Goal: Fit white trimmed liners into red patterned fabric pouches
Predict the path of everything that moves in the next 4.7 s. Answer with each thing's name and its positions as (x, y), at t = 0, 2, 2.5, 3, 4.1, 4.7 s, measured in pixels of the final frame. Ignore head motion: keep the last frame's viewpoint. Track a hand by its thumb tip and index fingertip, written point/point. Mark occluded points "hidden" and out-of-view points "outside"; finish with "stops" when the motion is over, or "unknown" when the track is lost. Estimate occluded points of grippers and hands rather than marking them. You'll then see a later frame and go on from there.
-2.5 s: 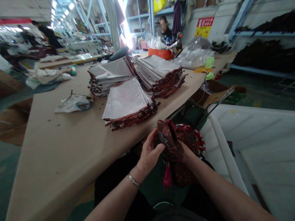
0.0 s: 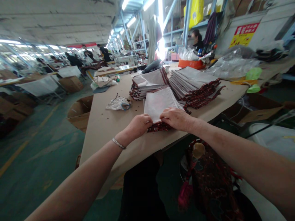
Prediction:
red patterned pouch with white lining: (160, 106) hidden hidden (199, 144) (264, 145) (214, 175)
left hand: (151, 123)/(152, 126) (208, 174)/(200, 173) unknown

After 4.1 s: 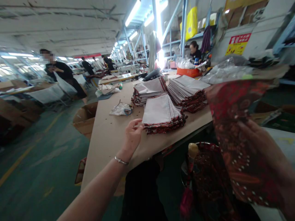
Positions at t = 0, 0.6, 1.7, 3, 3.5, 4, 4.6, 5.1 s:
red patterned pouch with white lining: (240, 141) (210, 175) (219, 195) stops
red patterned pouch with white lining: (157, 110) (157, 110) (151, 121) (192, 151) (189, 154) (191, 161) (184, 138) (186, 158)
left hand: (143, 125)/(142, 121) (145, 123)/(145, 119) (147, 134)/(148, 132) (187, 142)/(186, 144) (190, 143)/(189, 147) (179, 156)/(186, 158) (170, 118)/(172, 125) (180, 154)/(180, 151)
right hand: (235, 124)/(225, 119) (219, 162)/(218, 156) (168, 137)/(162, 126) (201, 135)/(197, 139) unknown

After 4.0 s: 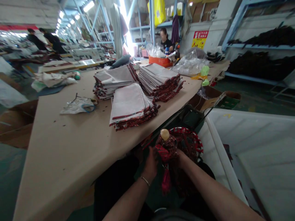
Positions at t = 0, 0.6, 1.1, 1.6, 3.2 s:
red patterned pouch with white lining: (166, 150) (156, 131) (160, 149) (204, 99) (185, 166)
red patterned pouch with white lining: (127, 103) (127, 103) (127, 103) (127, 103) (117, 128)
left hand: (154, 149)/(161, 149) (137, 113)/(140, 120) (154, 147)/(154, 144) (115, 112)/(116, 108) (112, 154)/(118, 152)

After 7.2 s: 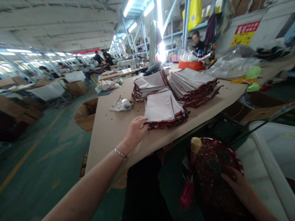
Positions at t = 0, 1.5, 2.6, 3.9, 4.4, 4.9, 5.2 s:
red patterned pouch with white lining: (214, 175) (198, 173) stops
red patterned pouch with white lining: (159, 107) (159, 107) (157, 103) hidden (201, 144) (196, 153) (189, 150)
left hand: (147, 125)/(149, 120) (148, 124)/(150, 123) (143, 115)/(147, 115) unknown
right hand: (223, 173)/(225, 168) (197, 161)/(191, 160) (160, 114)/(158, 112) unknown

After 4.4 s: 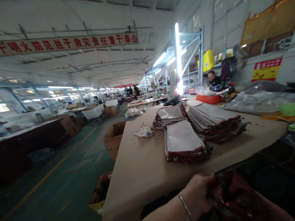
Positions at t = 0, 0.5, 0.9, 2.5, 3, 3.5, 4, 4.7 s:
red patterned pouch with white lining: (235, 195) (230, 210) (218, 201) outside outside outside stops
left hand: (218, 178)/(217, 181) (207, 191)/(217, 194) (204, 180)/(204, 182) (174, 153)/(176, 150) (177, 153)/(179, 153) (177, 152)/(179, 155) (176, 151)/(175, 154) (173, 145)/(174, 148)

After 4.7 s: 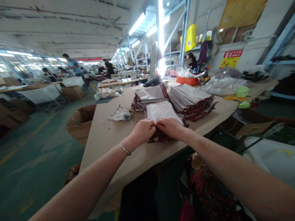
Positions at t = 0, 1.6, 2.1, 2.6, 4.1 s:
red patterned pouch with white lining: (161, 114) hidden (195, 163) (196, 164) (217, 193)

